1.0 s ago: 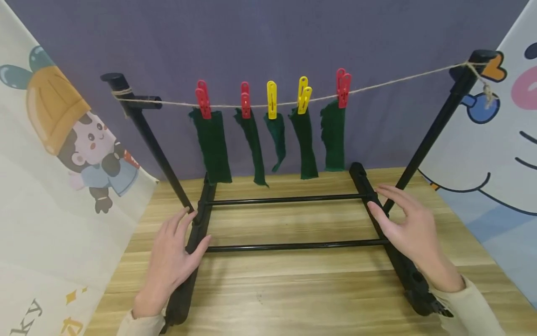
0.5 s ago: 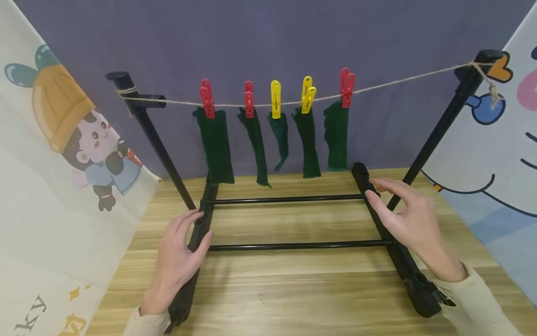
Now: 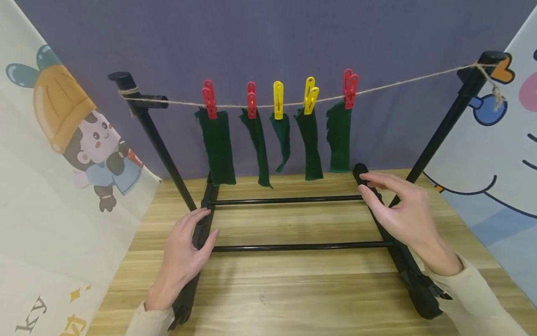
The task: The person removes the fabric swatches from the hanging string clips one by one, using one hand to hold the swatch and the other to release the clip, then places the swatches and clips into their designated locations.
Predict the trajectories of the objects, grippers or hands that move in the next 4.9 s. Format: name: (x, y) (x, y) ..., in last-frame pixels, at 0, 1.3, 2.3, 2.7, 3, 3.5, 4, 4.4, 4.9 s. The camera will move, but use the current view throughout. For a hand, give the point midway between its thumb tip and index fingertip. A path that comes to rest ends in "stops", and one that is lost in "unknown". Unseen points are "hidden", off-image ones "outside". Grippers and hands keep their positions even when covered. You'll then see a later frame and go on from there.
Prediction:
left hand: (214, 223) (218, 204) (212, 177) (204, 167) (207, 163) (210, 153) (213, 142) (214, 131) (214, 121)
right hand: (366, 184) (339, 163) (315, 146) (301, 139) (291, 134) (269, 124) (248, 118) (232, 111) (219, 104)

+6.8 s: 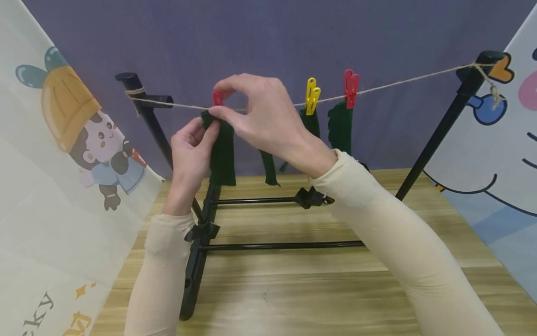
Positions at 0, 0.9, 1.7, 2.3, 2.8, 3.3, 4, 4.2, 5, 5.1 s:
wide dark green fabric swatch: (222, 149) (222, 151) (220, 149) (218, 155) (216, 160) (218, 164) (219, 170) (220, 171) (221, 178) (221, 179)
red clothespin: (218, 99) (220, 101) (220, 96) (223, 95) (224, 99) (239, 117) (245, 141) (245, 152) (258, 154) (258, 153)
left hand: (222, 118) (222, 123) (220, 126) (219, 132) (217, 138) (218, 142) (219, 150) (220, 152) (221, 160) (222, 161)
right hand: (213, 103) (218, 100) (218, 94) (224, 94) (227, 97) (242, 117) (248, 144) (249, 154) (260, 157) (261, 156)

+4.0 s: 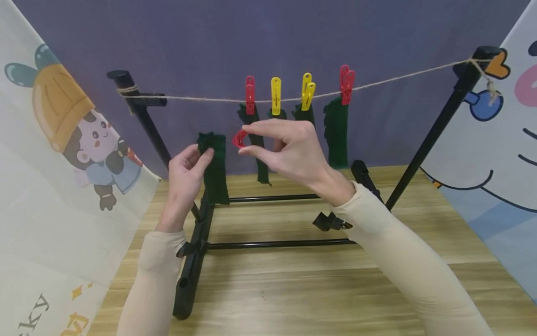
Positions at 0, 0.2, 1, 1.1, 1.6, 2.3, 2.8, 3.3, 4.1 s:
wide dark green fabric swatch: (215, 169) (216, 170) (217, 177) (217, 177) (219, 180) (220, 195) (221, 201) (220, 209) (218, 225)
red clothespin: (240, 139) (240, 150) (254, 152) (254, 151) (258, 153) (266, 160) (270, 166) (275, 172) (281, 179)
left hand: (214, 149) (215, 151) (217, 159) (218, 160) (220, 162) (223, 173) (217, 186) (221, 191) (221, 204)
right hand: (244, 142) (245, 152) (256, 155) (257, 154) (263, 156) (270, 164) (275, 170) (281, 177) (290, 185)

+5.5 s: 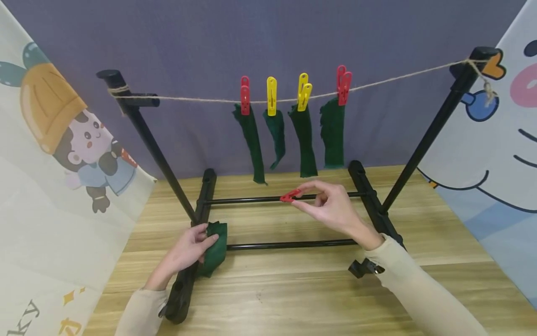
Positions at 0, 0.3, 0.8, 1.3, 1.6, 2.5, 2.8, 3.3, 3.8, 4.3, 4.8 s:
wide dark green fabric swatch: (216, 249) (212, 261) (214, 274) (214, 282) (215, 283) (216, 287) (210, 282) stops
red clothespin: (290, 196) (294, 197) (304, 201) (313, 207) (318, 211) (337, 237) (341, 240) (347, 249) (354, 255) (358, 257) (357, 259)
left hand: (214, 231) (210, 233) (213, 256) (211, 266) (211, 265) (216, 277) (219, 286) (217, 278) (218, 270) (218, 260) (219, 256)
right hand: (297, 199) (301, 201) (310, 205) (320, 210) (327, 214) (347, 237) (350, 241) (357, 251) (366, 258) stops

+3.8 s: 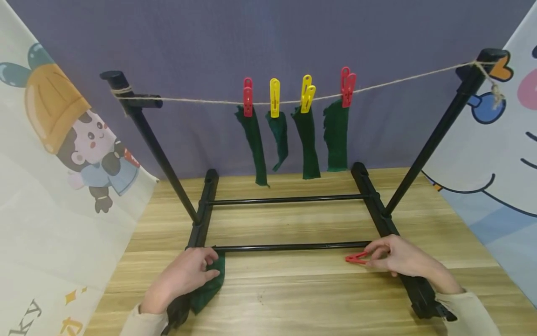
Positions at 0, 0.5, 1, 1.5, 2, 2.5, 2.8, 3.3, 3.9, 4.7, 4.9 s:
left hand: (219, 272) (219, 262) (221, 258) (222, 249) (225, 244) (228, 233) (230, 227) (235, 220) (241, 210) (243, 188) (245, 183)
right hand: (369, 262) (372, 263) (371, 265) (370, 252) (365, 236) (359, 220) (357, 210) (348, 194) (337, 179) (320, 157) (315, 150)

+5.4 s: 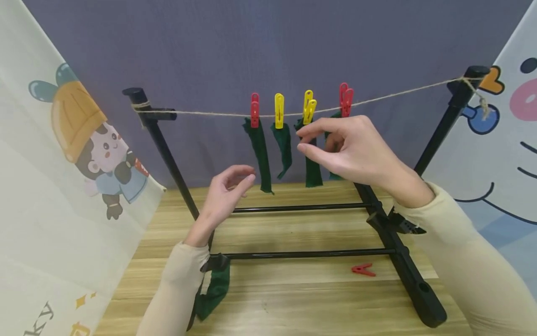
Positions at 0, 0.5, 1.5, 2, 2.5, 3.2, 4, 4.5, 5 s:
narrow dark green fabric swatch: (261, 155) (261, 155) (262, 155) (264, 158) (264, 161) (262, 159) (257, 159) (254, 162) (251, 168)
red clothespin: (254, 110) (254, 110) (254, 111) (253, 107) (255, 111) (255, 111) (258, 102) (261, 100) (265, 105)
left hand: (255, 175) (260, 163) (265, 153) (267, 154) (266, 157) (265, 155) (261, 158) (257, 162) (254, 167)
right hand: (303, 144) (284, 131) (258, 106) (252, 104) (253, 110) (255, 106) (260, 96) (261, 95) (267, 103)

